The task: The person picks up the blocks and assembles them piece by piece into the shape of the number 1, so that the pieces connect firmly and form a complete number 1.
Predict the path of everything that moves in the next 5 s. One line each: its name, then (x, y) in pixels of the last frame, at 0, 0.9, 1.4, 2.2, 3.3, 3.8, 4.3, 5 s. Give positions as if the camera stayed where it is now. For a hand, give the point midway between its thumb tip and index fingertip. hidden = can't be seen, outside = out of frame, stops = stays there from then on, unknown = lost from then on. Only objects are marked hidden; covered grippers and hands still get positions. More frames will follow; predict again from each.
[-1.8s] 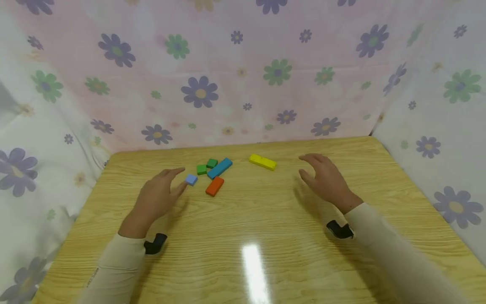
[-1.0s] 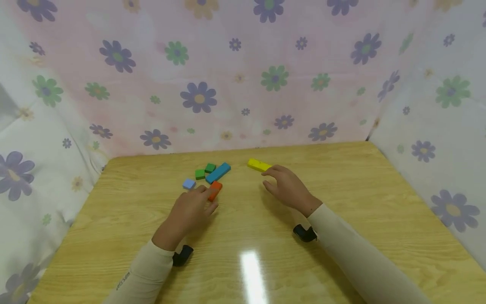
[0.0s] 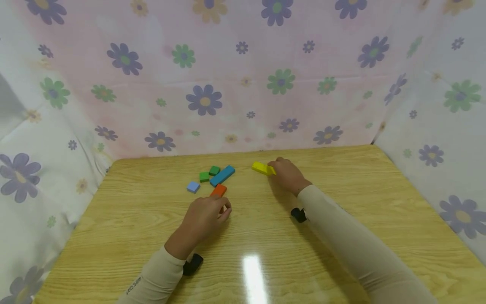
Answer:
long yellow block: (266, 169) (256, 193) (253, 210) (251, 226) hidden (250, 227) stops
red rectangular block: (218, 193) (218, 193) (218, 193) (218, 193) (220, 194) (232, 199) (244, 206) (247, 209)
left hand: (233, 211) (237, 211) (240, 211) (243, 229) (221, 198) (234, 205) (243, 214) (248, 215)
right hand: (274, 172) (268, 198) (267, 214) (265, 227) unknown

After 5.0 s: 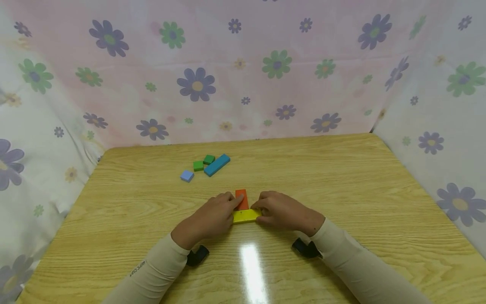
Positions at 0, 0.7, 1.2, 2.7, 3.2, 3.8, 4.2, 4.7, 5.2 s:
long blue block: (217, 165) (217, 165) (219, 165) (226, 171) (231, 173) (237, 176) stops
left hand: (242, 205) (230, 176) (226, 169) (227, 177) (235, 181) (241, 186) stops

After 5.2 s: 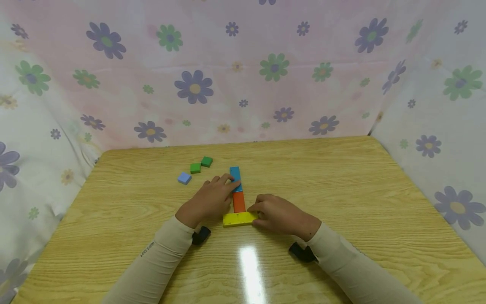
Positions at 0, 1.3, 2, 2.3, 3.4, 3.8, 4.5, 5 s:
small green square block: (207, 161) (207, 161) (207, 161) (208, 161) (226, 161) (229, 161) (233, 162) (234, 162)
left hand: (241, 190) (238, 184) (218, 167) (218, 168) (233, 167) (236, 167) (239, 168) (239, 169)

